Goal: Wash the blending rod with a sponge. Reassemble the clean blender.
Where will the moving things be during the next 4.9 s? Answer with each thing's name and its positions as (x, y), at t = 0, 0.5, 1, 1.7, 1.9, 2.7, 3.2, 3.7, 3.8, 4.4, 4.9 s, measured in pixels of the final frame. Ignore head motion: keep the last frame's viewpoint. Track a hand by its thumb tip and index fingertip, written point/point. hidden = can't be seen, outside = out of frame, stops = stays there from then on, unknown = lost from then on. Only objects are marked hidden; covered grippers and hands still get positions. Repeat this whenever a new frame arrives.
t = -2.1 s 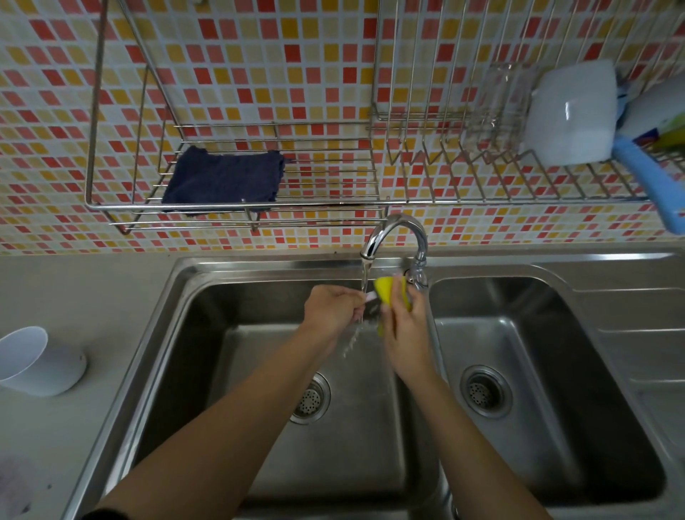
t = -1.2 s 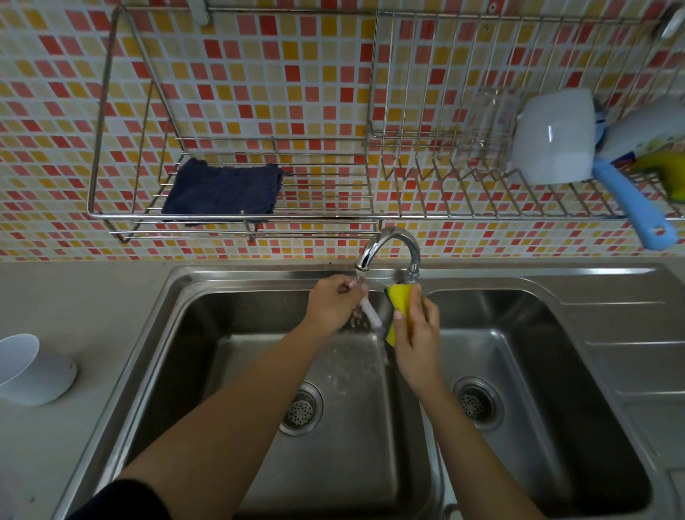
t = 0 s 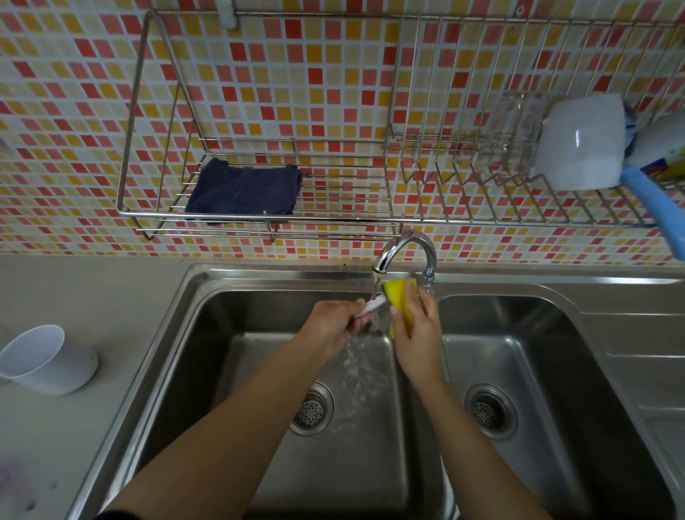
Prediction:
small white blending rod: (370, 307) (359, 310) (360, 310) (380, 296) (362, 292) (317, 304) (291, 294) (266, 313) (255, 316) (11, 316) (31, 349)
yellow sponge: (397, 299) (372, 301) (378, 305) (413, 303) (402, 312) (378, 279) (334, 173) (338, 188) (345, 185) stops
left hand: (362, 304)/(370, 311) (360, 305)/(367, 308) (362, 305)/(368, 310) (375, 315)/(380, 305) (365, 311)/(362, 308) (330, 325)/(319, 298) (304, 311)/(289, 275) (283, 320)/(269, 302) (265, 325)/(247, 296) (4, 308)/(8, 306) (26, 332)/(40, 332)
right hand: (386, 308)/(398, 278) (377, 312)/(386, 280) (378, 311)/(394, 277) (409, 302)/(429, 277) (402, 303)/(402, 285) (367, 282)/(359, 275) (319, 161)/(323, 140) (314, 188)/(313, 181) (313, 255)/(310, 248) (95, 396)/(128, 352) (5, 393)/(69, 337)

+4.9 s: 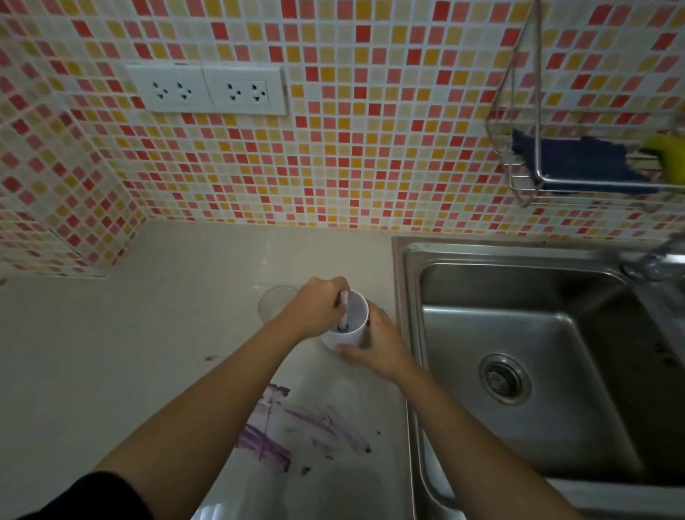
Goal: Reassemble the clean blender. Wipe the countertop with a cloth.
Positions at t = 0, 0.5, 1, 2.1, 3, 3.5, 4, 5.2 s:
white blender body: (347, 324) (343, 320) (375, 291) (344, 304) (340, 310) (340, 321) stops
clear blender cup: (275, 305) (275, 305) (306, 302) (336, 341) (337, 345) hidden hidden hidden
dark blue cloth: (578, 164) (578, 164) (578, 164) (578, 164) (578, 164) (578, 164) (578, 164) (669, 102)
left hand: (342, 293)/(343, 295) (319, 300)/(325, 269) (319, 326)/(297, 272) (349, 351)/(331, 309) (350, 356)/(332, 308) (291, 318)/(295, 273) (509, 140)/(505, 109) (678, 57)/(675, 52)
right hand: (332, 348)/(351, 300) (331, 352)/(352, 301) (366, 329)/(389, 278) (338, 320)/(340, 256) (335, 326)/(345, 282) (334, 347)/(347, 297) (559, 161)/(562, 108) outside

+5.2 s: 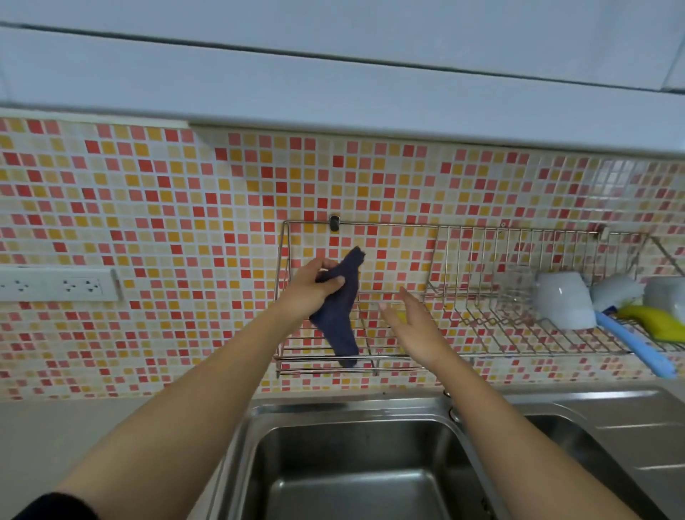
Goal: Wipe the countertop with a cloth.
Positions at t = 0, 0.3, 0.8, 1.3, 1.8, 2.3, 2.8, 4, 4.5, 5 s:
white blender body: outside outside outside outside outside outside outside outside outside (133, 485)
clear blender cup: hidden hidden hidden hidden outside outside outside outside outside (135, 518)
dark blue cloth: (338, 303) (311, 305) outside outside outside outside outside outside outside outside
left hand: (342, 276)/(342, 273) (302, 266)/(301, 256) outside outside outside outside outside outside outside outside/(8, 511)
right hand: (379, 302)/(397, 285) (320, 293)/(320, 289) outside outside outside outside outside outside outside outside/(153, 465)

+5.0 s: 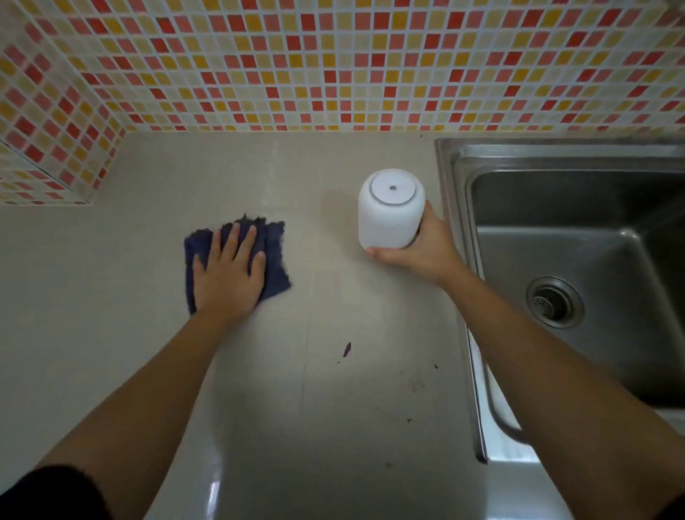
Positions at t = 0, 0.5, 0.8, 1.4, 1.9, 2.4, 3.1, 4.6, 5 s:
white blender body: (391, 210) (418, 134) (436, 111) (398, 147) (358, 181) (358, 189) stops
clear blender cup: (394, 240) (405, 202) (413, 176) hidden hidden (357, 227) stops
dark blue cloth: (236, 263) (296, 356) (369, 247) (341, 281) (237, 276) (215, 359) (202, 481) (331, 485) (401, 389)
left hand: (259, 253)/(248, 228) (323, 341)/(321, 301) (400, 246)/(393, 214) (375, 281)/(367, 246) (271, 264)/(260, 236) (247, 357)/(235, 314) (205, 474)/(208, 427) (361, 493)/(348, 434) (439, 396)/(413, 346)
right hand: (368, 252)/(395, 194) (386, 180)/(423, 122) (400, 163)/(440, 100) (371, 189)/(406, 134) (335, 216)/(372, 168) (347, 253)/(403, 194) (435, 362)/(473, 317) (500, 396)/(497, 351) (509, 441)/(501, 388)

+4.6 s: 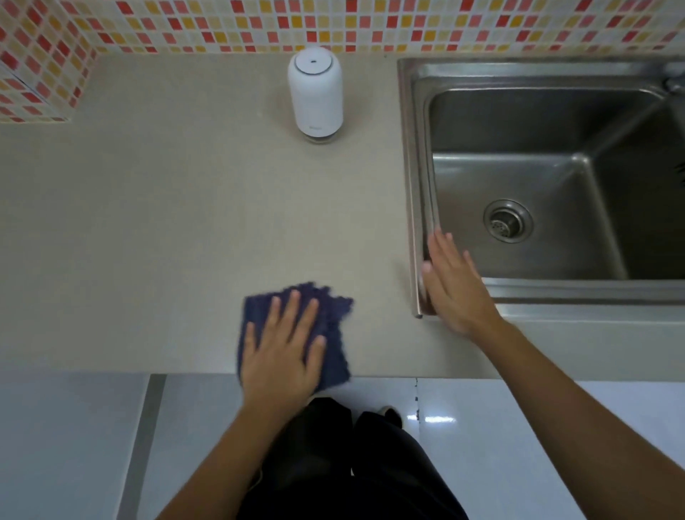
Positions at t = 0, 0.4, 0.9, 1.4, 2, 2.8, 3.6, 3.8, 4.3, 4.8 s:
dark blue cloth: (293, 337) (354, 268) (302, 292) (304, 338) (79, 301) (200, 320) (366, 304) (371, 348) (372, 351) (369, 357)
left hand: (317, 339)/(309, 303) (385, 270)/(365, 233) (354, 286)/(312, 255) (339, 339)/(300, 299) (111, 282)/(70, 265) (228, 327)/(216, 283) (404, 313)/(381, 265) (412, 362)/(389, 311) (335, 320)/(325, 291) (330, 342)/(332, 323)
right hand: (430, 258)/(435, 232) (439, 299)/(439, 265) (442, 297)/(440, 261) (374, 318)/(377, 276) (240, 302)/(257, 264) (323, 283)/(345, 248) (466, 294)/(465, 259) (460, 295)/(458, 260) (391, 316)/(392, 277) (396, 326)/(390, 314)

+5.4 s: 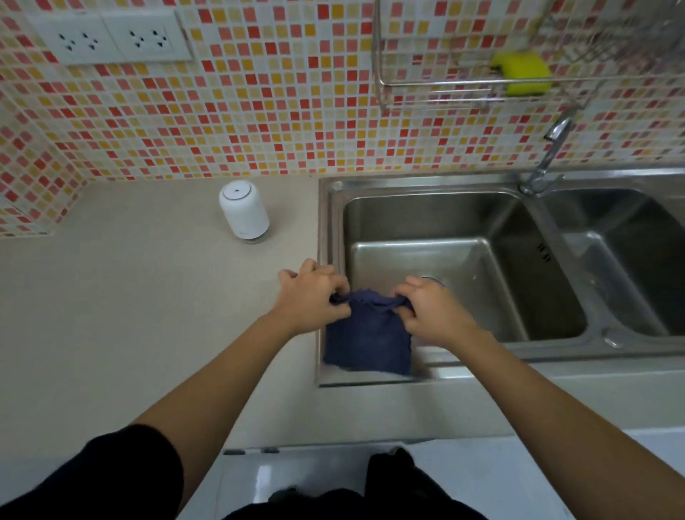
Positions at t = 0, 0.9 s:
dark blue cloth: (368, 332) outside
left hand: (348, 304)/(344, 296) outside
right hand: (401, 310)/(391, 304) outside

